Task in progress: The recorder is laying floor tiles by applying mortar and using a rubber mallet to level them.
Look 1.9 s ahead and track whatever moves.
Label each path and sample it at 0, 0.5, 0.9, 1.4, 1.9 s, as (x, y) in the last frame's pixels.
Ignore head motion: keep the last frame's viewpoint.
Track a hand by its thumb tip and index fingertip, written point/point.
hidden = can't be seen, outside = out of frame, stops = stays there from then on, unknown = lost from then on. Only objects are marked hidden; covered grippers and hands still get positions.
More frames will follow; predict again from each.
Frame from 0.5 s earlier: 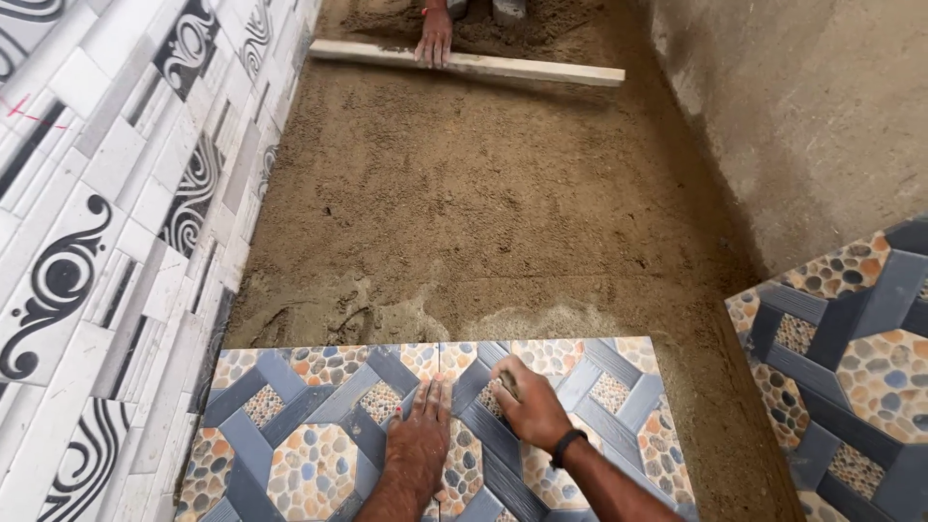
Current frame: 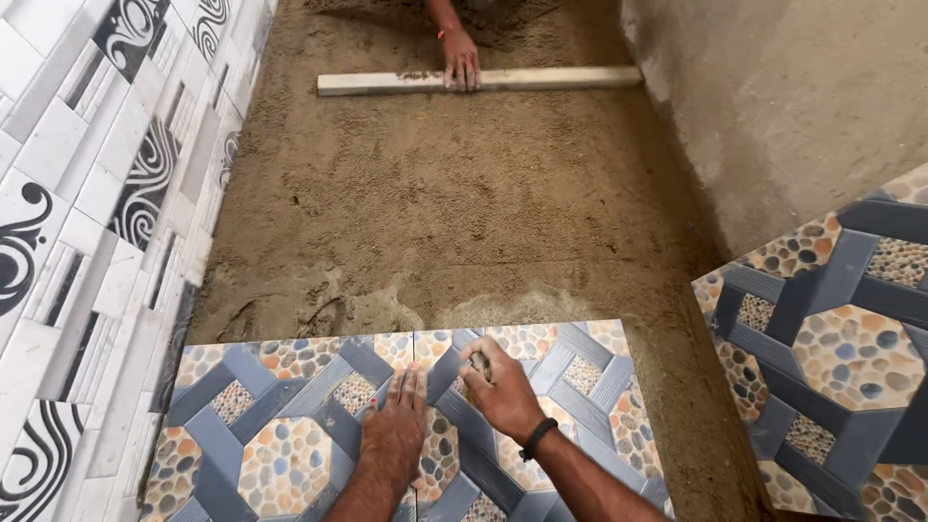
mortar-stained mallet: (480, 367) (485, 360) (457, 354) (457, 372) (476, 476)
left hand: (415, 483)/(418, 376) (418, 483)/(415, 370) (416, 483)/(414, 374) (419, 488)/(419, 384) (407, 491)/(416, 410)
right hand: (464, 370)/(468, 365) (472, 358)/(478, 350) (450, 353)/(457, 344) (439, 379)/(444, 368) (465, 466)/(466, 467)

